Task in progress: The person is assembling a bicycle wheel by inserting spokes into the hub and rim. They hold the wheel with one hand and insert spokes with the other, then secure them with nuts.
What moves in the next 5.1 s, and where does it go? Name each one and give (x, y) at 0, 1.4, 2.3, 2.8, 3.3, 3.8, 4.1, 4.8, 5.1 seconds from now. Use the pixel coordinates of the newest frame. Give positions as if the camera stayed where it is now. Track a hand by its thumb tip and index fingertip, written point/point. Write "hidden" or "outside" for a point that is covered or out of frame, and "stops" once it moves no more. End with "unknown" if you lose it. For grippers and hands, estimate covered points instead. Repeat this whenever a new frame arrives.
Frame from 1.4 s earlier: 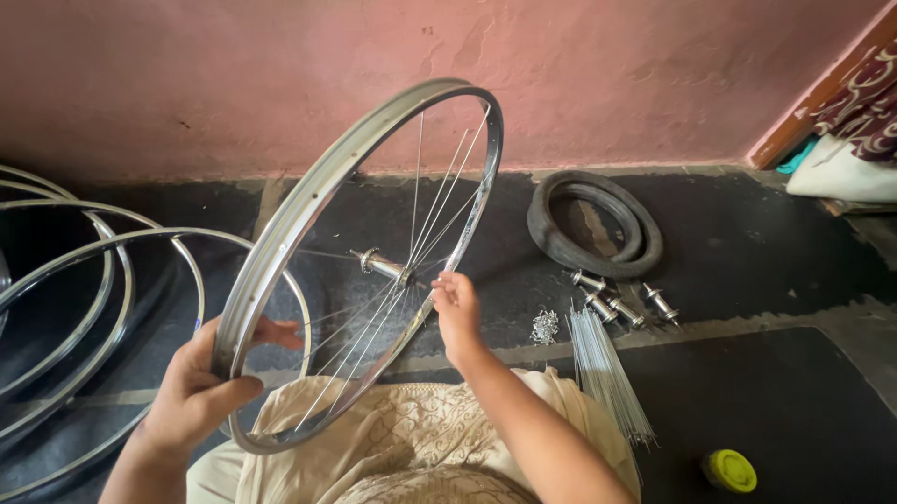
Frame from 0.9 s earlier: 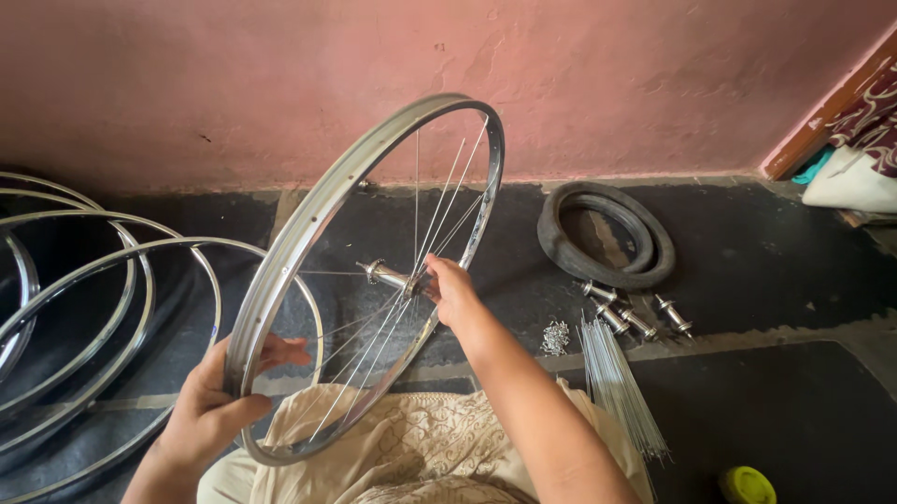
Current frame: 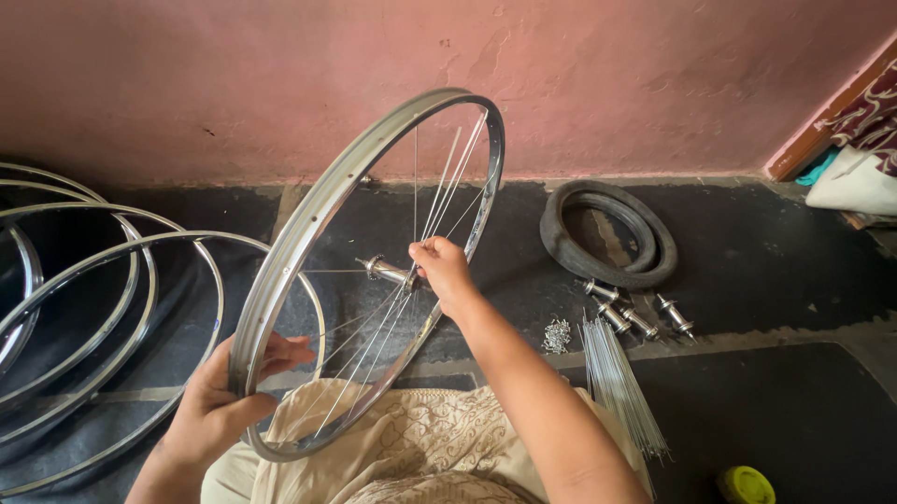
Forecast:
silver bicycle wheel with hub and spokes: (376, 272) (390, 269) (403, 276) (404, 276) (410, 279) (365, 288) (354, 285) (317, 275) (336, 274)
left hand: (266, 409)/(284, 344) (318, 396)/(334, 325) (354, 404)/(366, 347) (345, 414)/(355, 369) (364, 399)/(330, 331) (296, 437)/(311, 390) (278, 441)/(285, 351) (202, 434)/(198, 298) (251, 420)/(276, 308)
right hand: (412, 248)/(413, 252) (445, 293)/(451, 294) (387, 301)/(378, 286) (392, 276)/(390, 274) (401, 286)/(399, 276) (437, 308)/(433, 300) (542, 312)/(544, 304) (541, 351)/(535, 350) (519, 325)/(520, 315)

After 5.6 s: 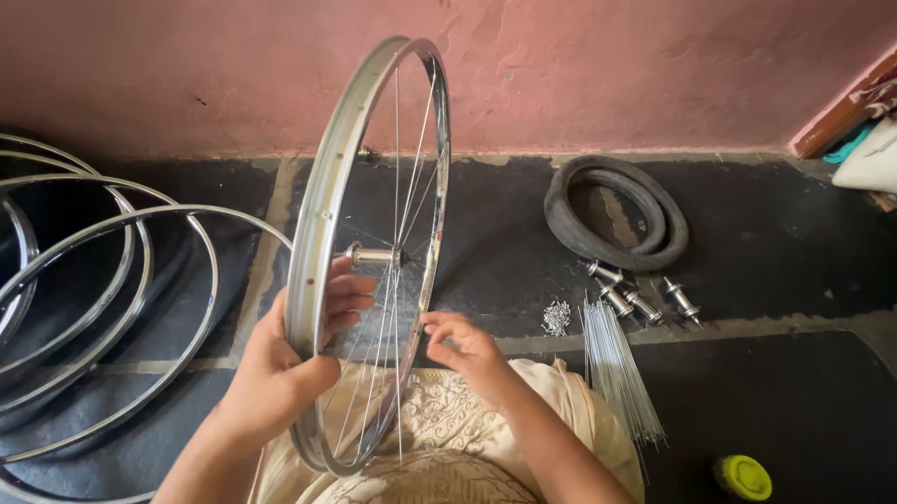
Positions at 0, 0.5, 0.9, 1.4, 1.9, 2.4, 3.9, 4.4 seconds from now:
silver bicycle wheel with hub and spokes: (369, 255) (377, 255) (374, 230) (385, 251) (390, 255) (404, 258) (423, 247) (446, 246)
left hand: (324, 368)/(344, 263) (323, 373)/(346, 294) (309, 284)/(336, 220) (332, 350)/(353, 301) (339, 362)/(357, 321) (353, 385)/(378, 349) (427, 296)/(427, 251) (454, 294)/(485, 294)
right hand: (427, 351)/(433, 354) (398, 333)/(401, 337) (401, 344)/(402, 345) (375, 259)/(378, 253) (375, 258)/(374, 250) (421, 262)/(418, 255) (464, 320)/(454, 294) (434, 427)/(441, 416)

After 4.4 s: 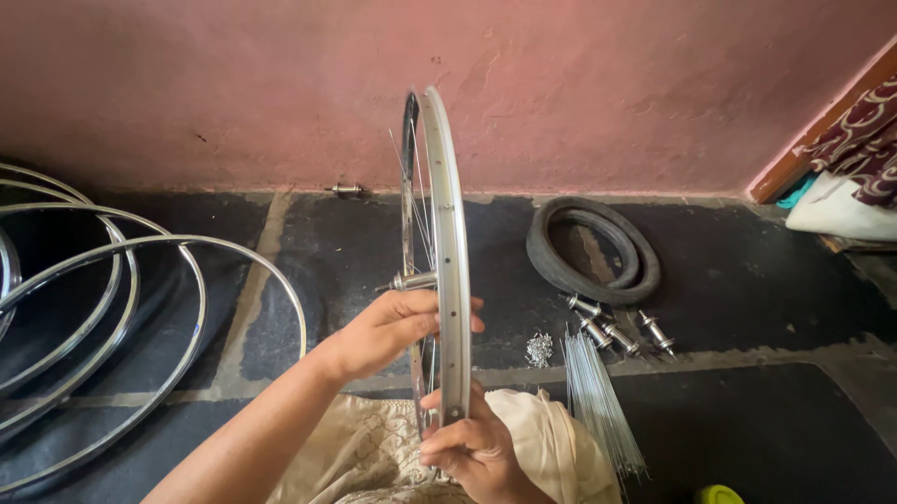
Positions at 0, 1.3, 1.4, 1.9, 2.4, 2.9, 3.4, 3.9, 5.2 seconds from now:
silver bicycle wheel with hub and spokes: (435, 277) (424, 288) (423, 287) (417, 289) (425, 285) (424, 286) (419, 287) (420, 286) (428, 285)
small silver spoke nut: hidden (507, 386) (494, 368) (451, 338) hidden hidden hidden hidden (456, 349)
left hand: (441, 323)/(472, 323) (439, 342)/(451, 341) (438, 344)/(451, 342) (436, 347)/(456, 338) (445, 339)/(455, 338) (442, 343)/(447, 342) (436, 342)/(444, 340) (438, 341)/(446, 340) (448, 342)/(467, 330)
right hand: (420, 461)/(427, 449) (507, 391)/(509, 379) (503, 381)/(505, 365) (448, 360)/(443, 337) (456, 351)/(453, 331) (453, 355)/(450, 334) (445, 353)/(443, 334) (449, 352)/(447, 333) (440, 446)/(499, 400)

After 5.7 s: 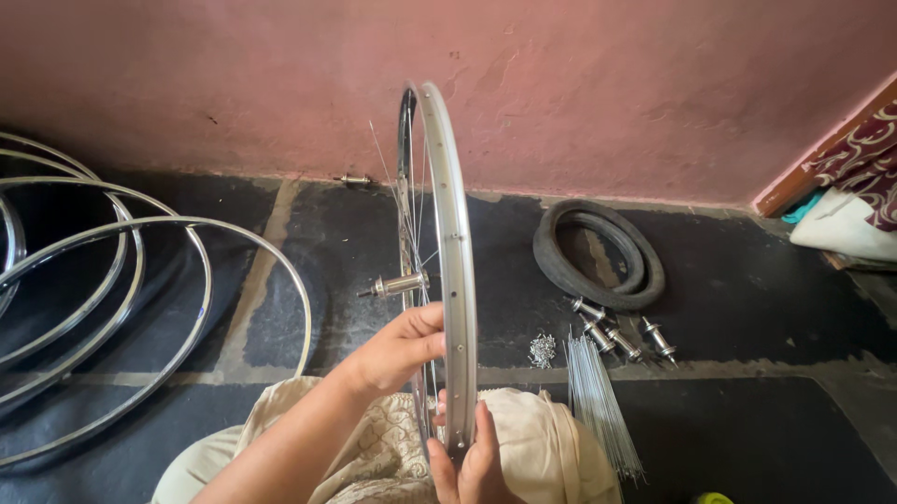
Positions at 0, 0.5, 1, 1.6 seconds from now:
silver bicycle wheel with hub and spokes: (437, 280) (433, 280) (424, 273) (356, 248)
left hand: (449, 342)/(464, 340) (440, 354)/(459, 331) (406, 323)/(437, 296) (211, 337)/(242, 261)
right hand: (436, 447)/(483, 407) (433, 448)/(479, 410) (402, 444)/(455, 389) (437, 331)/(440, 301)

